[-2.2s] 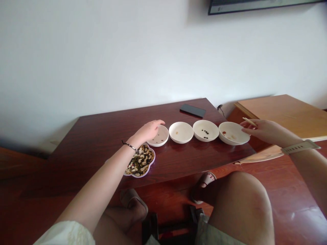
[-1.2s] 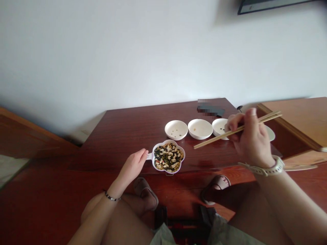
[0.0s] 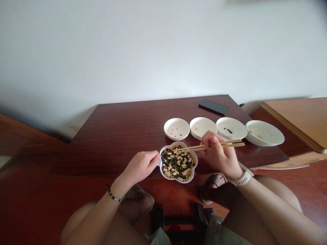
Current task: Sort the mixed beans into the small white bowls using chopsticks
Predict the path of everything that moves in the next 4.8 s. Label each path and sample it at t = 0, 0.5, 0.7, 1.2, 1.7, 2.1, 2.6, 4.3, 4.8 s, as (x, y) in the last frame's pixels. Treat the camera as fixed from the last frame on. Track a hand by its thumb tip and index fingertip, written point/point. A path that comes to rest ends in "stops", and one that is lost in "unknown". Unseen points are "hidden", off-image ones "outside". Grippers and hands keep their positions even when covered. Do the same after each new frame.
wooden chopsticks: (209, 146) (265, 143) (309, 130) (314, 131) (291, 121) (277, 119) (286, 118) (278, 118) (249, 130)
white bowl with green beans: (177, 129) (177, 129) (177, 129) (177, 129) (177, 129) (172, 128) (172, 128) (168, 124) (167, 127)
white bowl with yellow beans: (203, 127) (203, 127) (203, 127) (203, 127) (203, 127) (197, 127) (193, 126) stops
white bowl with black beans: (232, 128) (232, 128) (232, 128) (232, 128) (232, 128) (223, 124) (217, 123) stops
white bowl with peanuts: (265, 133) (265, 133) (265, 133) (265, 133) (266, 129) (255, 125) (247, 124) stops
left hand: (159, 156)/(153, 165) (165, 155)/(158, 164) (166, 154)/(159, 163) (167, 153)/(160, 162) (167, 153)/(160, 162) (166, 153)/(160, 162) (165, 145)/(167, 142) (181, 134)/(181, 126) (162, 155)/(160, 158)
right hand: (212, 137)/(208, 151) (298, 129)/(271, 146) outside outside (326, 121)/(303, 121) (310, 117)/(288, 118) (324, 114)/(295, 118) (306, 114)/(289, 116) (277, 119)/(251, 129)

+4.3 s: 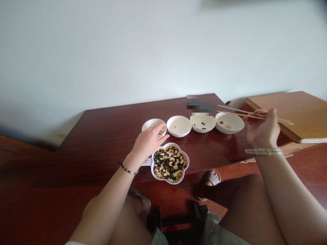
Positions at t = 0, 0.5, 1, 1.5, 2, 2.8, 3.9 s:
wooden chopsticks: (254, 115) (223, 129) (189, 145) (194, 144) (193, 145) (191, 146) (196, 142)
left hand: (166, 136)/(166, 128) (147, 159)/(147, 162) (151, 169)/(147, 171) (154, 169)/(154, 164) (154, 167)/(150, 170) stops
right hand: (277, 110)/(263, 113) (244, 118)/(226, 128) (191, 133)/(188, 146) (193, 132)/(191, 145) (192, 133)/(191, 145) (191, 134)/(189, 146) (202, 127)/(201, 139)

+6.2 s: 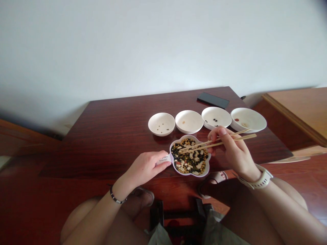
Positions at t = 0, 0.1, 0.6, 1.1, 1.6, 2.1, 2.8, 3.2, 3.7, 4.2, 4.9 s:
wooden chopsticks: (217, 142) (216, 143) (221, 142) (256, 132) (292, 122) (292, 121) (251, 133) (221, 140) (214, 143) (218, 145) (220, 146)
right hand: (220, 129)/(214, 142) (219, 129)/(213, 143) (227, 128)/(220, 143) (281, 116)/(259, 131) outside/(306, 123) outside/(298, 120) (263, 119)/(247, 134) (224, 129)/(217, 141) (216, 136)/(210, 144) (218, 137)/(212, 147) (219, 137)/(213, 149)

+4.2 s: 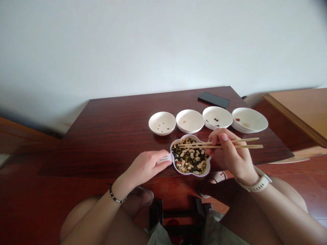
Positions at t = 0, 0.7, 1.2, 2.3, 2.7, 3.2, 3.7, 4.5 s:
wooden chopsticks: (220, 144) (222, 145) (214, 146) (212, 138) stops
right hand: (220, 136)/(214, 147) (222, 137)/(215, 148) (215, 137)/(210, 147) (220, 125)/(222, 135) stops

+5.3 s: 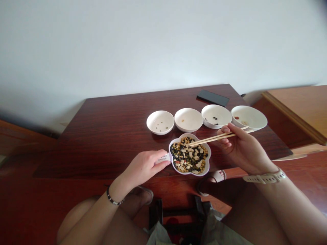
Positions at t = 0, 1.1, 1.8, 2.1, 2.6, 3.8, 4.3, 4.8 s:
wooden chopsticks: (220, 137) (215, 141) (216, 141) (214, 142) (214, 141) (211, 143) (211, 143) (216, 141)
right hand: (228, 125)/(229, 132) (217, 130)/(212, 139) (217, 131)/(211, 141) (215, 133)/(210, 142) (215, 133)/(210, 141) (213, 133)/(207, 142) (212, 133)/(207, 142) (218, 129)/(212, 139)

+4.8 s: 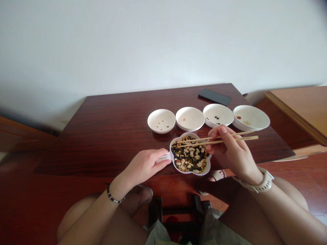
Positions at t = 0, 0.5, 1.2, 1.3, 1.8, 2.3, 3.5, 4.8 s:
wooden chopsticks: (217, 140) (215, 141) (217, 142) (216, 142) (215, 142) (217, 142) (230, 139) (227, 140)
right hand: (220, 128)/(214, 139) (217, 130)/(212, 140) (220, 130)/(214, 141) (219, 130)/(214, 142) (218, 130)/(213, 142) (218, 130)/(213, 141) (232, 126)/(229, 141) (229, 127)/(226, 141)

